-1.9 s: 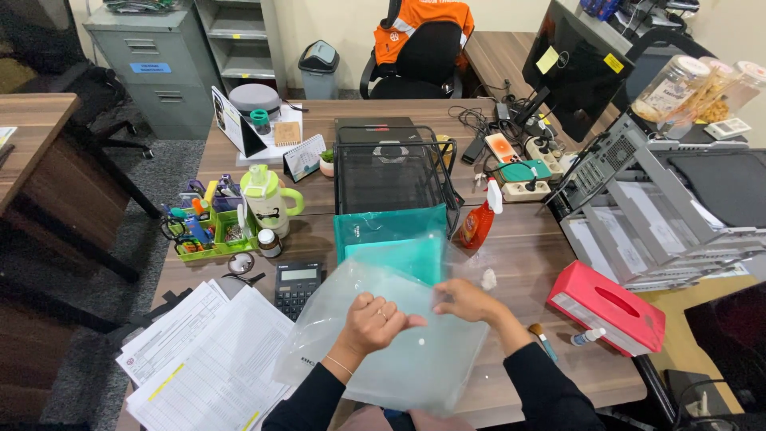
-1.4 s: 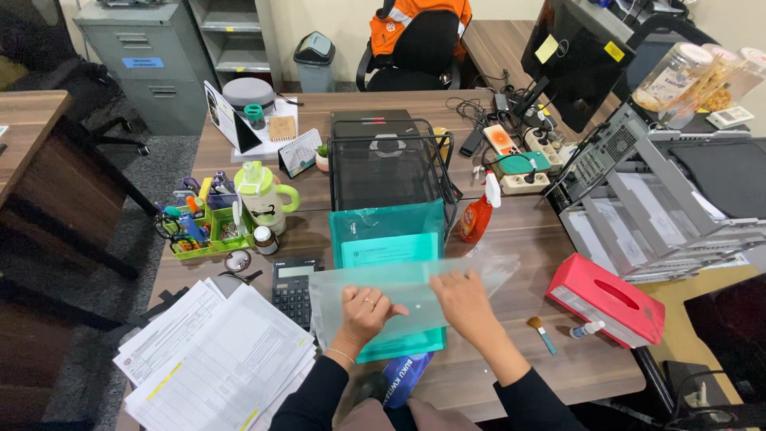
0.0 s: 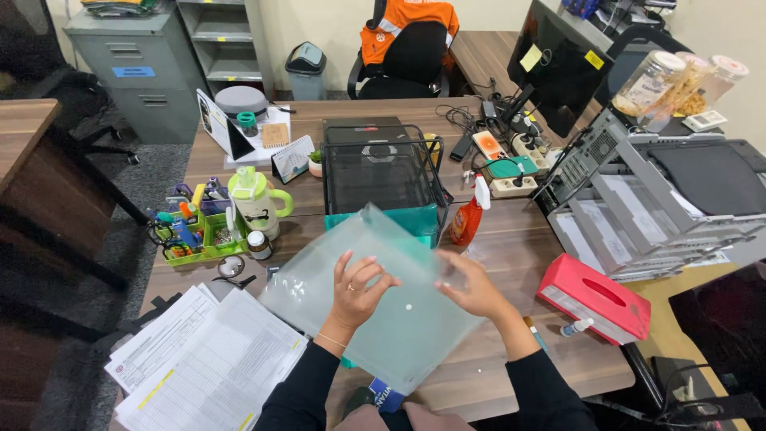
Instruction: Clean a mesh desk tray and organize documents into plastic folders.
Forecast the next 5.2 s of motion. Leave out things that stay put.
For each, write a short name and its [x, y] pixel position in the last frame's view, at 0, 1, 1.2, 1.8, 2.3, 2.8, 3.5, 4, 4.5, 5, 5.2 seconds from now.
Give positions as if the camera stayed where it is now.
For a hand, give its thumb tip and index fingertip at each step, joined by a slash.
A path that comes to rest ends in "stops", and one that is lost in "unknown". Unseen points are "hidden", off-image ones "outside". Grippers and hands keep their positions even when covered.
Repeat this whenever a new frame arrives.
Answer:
clear plastic folder: [377, 299] [413, 259] [407, 258] [405, 273] [402, 268] [426, 273] [446, 261] [460, 259] [462, 254] [457, 240] [456, 236]
left hand: [399, 278]/[389, 281] [374, 267]/[361, 250] [366, 270]/[355, 253] [361, 289]/[350, 261] [363, 292]/[352, 260] [386, 293]/[374, 259] [418, 272]/[402, 242] [434, 266]/[418, 240] [433, 260]/[418, 234] [428, 243]/[411, 221] [428, 240]/[412, 218]
right hand: [435, 288]/[436, 252] [515, 262]/[497, 244] [522, 265]/[497, 243] [451, 298]/[449, 283] [454, 294]/[448, 284] [466, 304]/[462, 287] [480, 283]/[472, 271] [488, 276]/[480, 271] [497, 280]/[483, 262] [490, 268]/[478, 251] [486, 257]/[477, 248]

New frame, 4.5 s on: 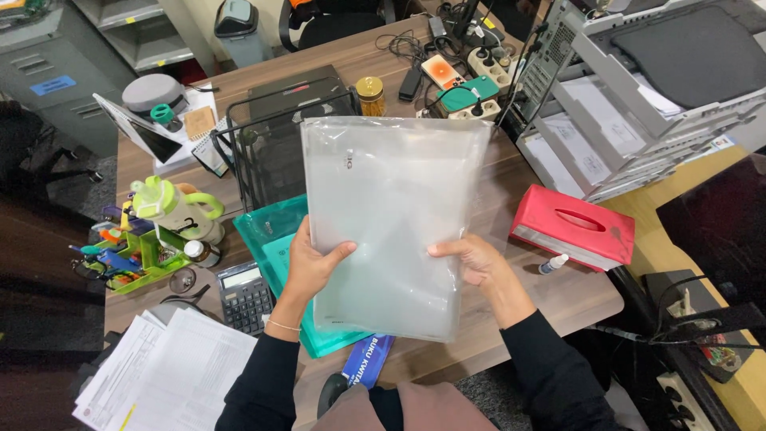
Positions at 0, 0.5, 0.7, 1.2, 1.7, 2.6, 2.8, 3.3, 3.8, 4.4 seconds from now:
clear plastic folder: [390, 227] [381, 213] [381, 207] [385, 206] [380, 212] [381, 219] [380, 222] [180, 261] [248, 285] [234, 287]
green plastic folder: [273, 251] [273, 251] [273, 251] [273, 251] [273, 251] [273, 251] [273, 251] [332, 265] [310, 227] [267, 224]
black mesh desk tray: [278, 146] [278, 146] [278, 146] [278, 146] [278, 146] [278, 146] [278, 146] [278, 146] [278, 146] [319, 147]
left hand: [355, 243]/[335, 216] [343, 227]/[322, 203] [343, 222]/[322, 200] [345, 223]/[326, 198] [337, 231]/[319, 207] [338, 244]/[322, 212] [339, 248]/[322, 218] [184, 300]/[179, 274] [202, 306]/[220, 285] [212, 289]/[219, 272]
right hand: [432, 249]/[421, 228] [423, 237]/[414, 216] [420, 224]/[415, 212] [422, 227]/[423, 220] [409, 248]/[421, 219] [416, 251]/[420, 229] [414, 252]/[416, 232] [386, 280]/[395, 254] [386, 257]/[380, 246] [347, 232]/[320, 203]

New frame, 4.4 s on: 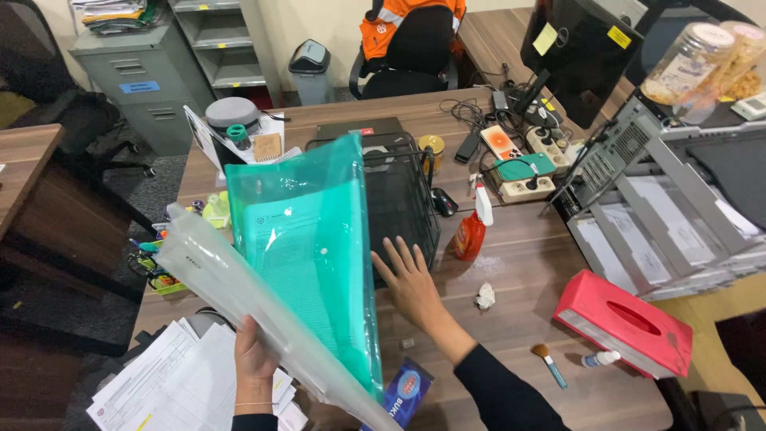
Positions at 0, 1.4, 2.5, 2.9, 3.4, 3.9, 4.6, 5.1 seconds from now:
clear plastic folder: [269, 317] [238, 332] [222, 308] [268, 319] [325, 343] [358, 367] [228, 339] [255, 320]
green plastic folder: [309, 257] [298, 276] [394, 338] [386, 314] [431, 341] [497, 340] [373, 317] [334, 321]
black mesh desk tray: [385, 198] [361, 176] stops
left hand: [248, 316]/[257, 298] [222, 327]/[223, 307] [185, 346]/[209, 321] [210, 346]/[234, 329] [267, 335]/[288, 335] [305, 351]/[319, 351] [202, 354]/[200, 341] [196, 359]/[203, 342]
right hand: [394, 284]/[374, 251] [389, 259]/[392, 241] [429, 356]/[429, 336] [418, 326]/[416, 315] [470, 369]/[468, 340] [548, 376]/[546, 338] [410, 346]/[409, 325] [470, 301]/[482, 280]

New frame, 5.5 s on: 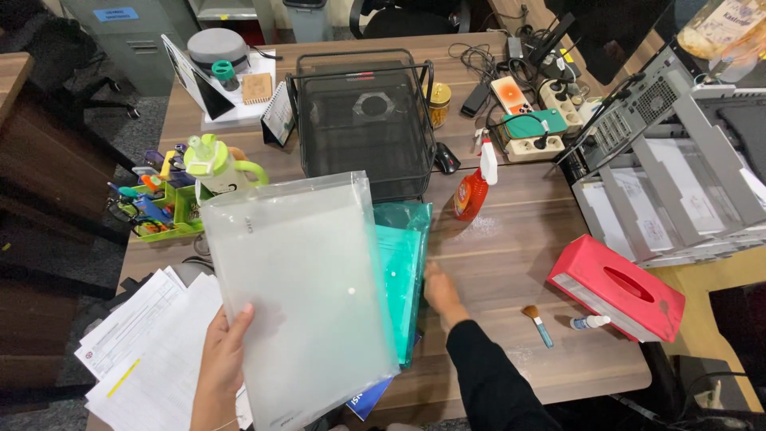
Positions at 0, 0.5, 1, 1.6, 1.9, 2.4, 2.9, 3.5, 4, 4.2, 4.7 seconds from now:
clear plastic folder: [305, 297] [308, 279] [352, 290] [427, 299] [418, 301] [436, 279] [484, 254] [508, 262] [514, 269] [513, 268] [503, 266]
crumpled white tissue: [480, 271] [483, 282] [481, 294] [487, 304] [490, 309] hidden hidden hidden hidden hidden hidden
left hand: [248, 308]/[254, 295] [259, 292]/[265, 280] [311, 298]/[315, 286] [390, 326]/[391, 302] [380, 328]/[381, 299] [402, 317]/[400, 293] [455, 299]/[448, 276] [479, 304]/[467, 279] [486, 310]/[474, 286] [486, 310]/[474, 287] [480, 310]/[468, 285]
right hand: [429, 275]/[426, 269] [491, 288]/[487, 281] [474, 312]/[474, 294] [499, 337]/[496, 324] [555, 350]/[566, 347] [636, 303]/[626, 289] [608, 282]/[614, 296] [596, 284]/[602, 289] [594, 283]/[598, 278] [594, 284]/[599, 289] [650, 286]/[638, 279]

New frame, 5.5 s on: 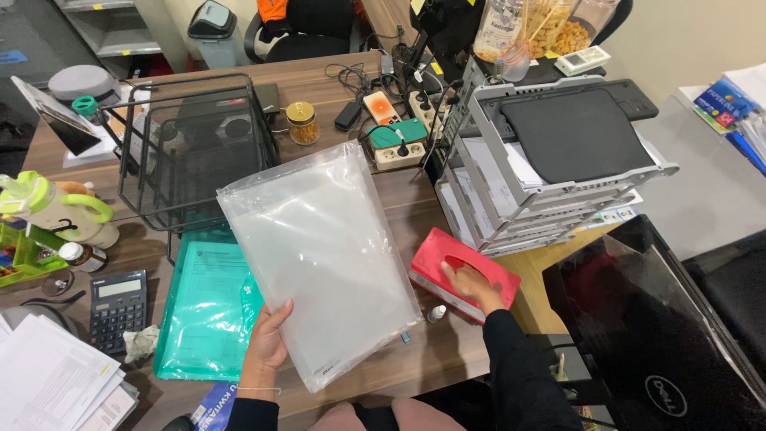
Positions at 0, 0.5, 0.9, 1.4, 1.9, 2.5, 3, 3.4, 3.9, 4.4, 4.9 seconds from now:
clear plastic folder: [322, 263] [315, 264] [310, 263] [303, 267] [299, 272] [305, 267] [308, 269] [306, 269] [303, 272] [311, 269] [318, 270]
left hand: [290, 301]/[288, 281] [285, 304]/[285, 286] [283, 302]/[283, 283] [279, 304]/[277, 285] [273, 309]/[273, 291] [279, 305]/[278, 286] [283, 305]/[284, 286] [281, 308]/[278, 288] [278, 311]/[276, 291] [286, 304]/[286, 286] [292, 305]/[292, 288]
right hand: [443, 263]/[457, 279] [437, 259]/[455, 267] [442, 285]/[457, 277] [457, 269]/[466, 271] [433, 262]/[446, 261] [468, 269]/[469, 264] [473, 272]/[473, 270] [461, 269]/[471, 268] [457, 272]/[472, 269] [483, 254]/[483, 253] [486, 263]/[487, 274]

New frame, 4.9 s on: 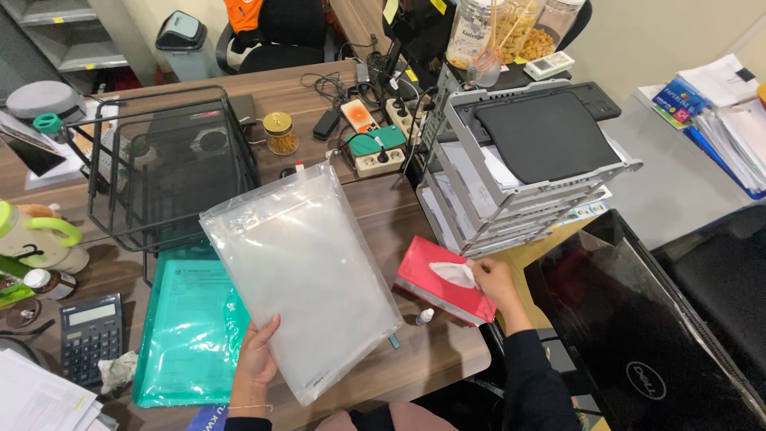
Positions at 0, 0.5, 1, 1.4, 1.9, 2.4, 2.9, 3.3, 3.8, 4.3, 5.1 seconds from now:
clear plastic folder: [303, 279] [315, 273] [312, 275] [315, 278] [313, 282] [227, 291] [87, 309] [115, 299] [160, 299] [143, 318] [127, 309]
white tissue sheet: [455, 274] [453, 270] [461, 258] [450, 240] [324, 318] [284, 345] [272, 360] stops
small spray bottle with blue label: [424, 317] [424, 317] [424, 317] [424, 317] [424, 317] [424, 317] [428, 308] [413, 303] [276, 337] [184, 299] [165, 348]
left hand: [277, 316]/[277, 298] [287, 309]/[288, 292] [284, 311]/[285, 293] [286, 312]/[290, 295] [260, 323]/[288, 317] [238, 349]/[223, 325] [100, 356]/[109, 339] [77, 377]/[113, 338] [113, 361]/[147, 323] [105, 374]/[133, 339] [92, 367]/[126, 342]
right hand: [469, 262]/[471, 272] [471, 258]/[472, 258] [496, 238]/[496, 240] [484, 231]/[486, 236] [285, 359]/[273, 346] [418, 298]/[436, 291] [419, 302]/[438, 294] [418, 292]/[419, 290] [284, 313]/[269, 292] [174, 309]/[168, 275] [144, 353]/[148, 329]

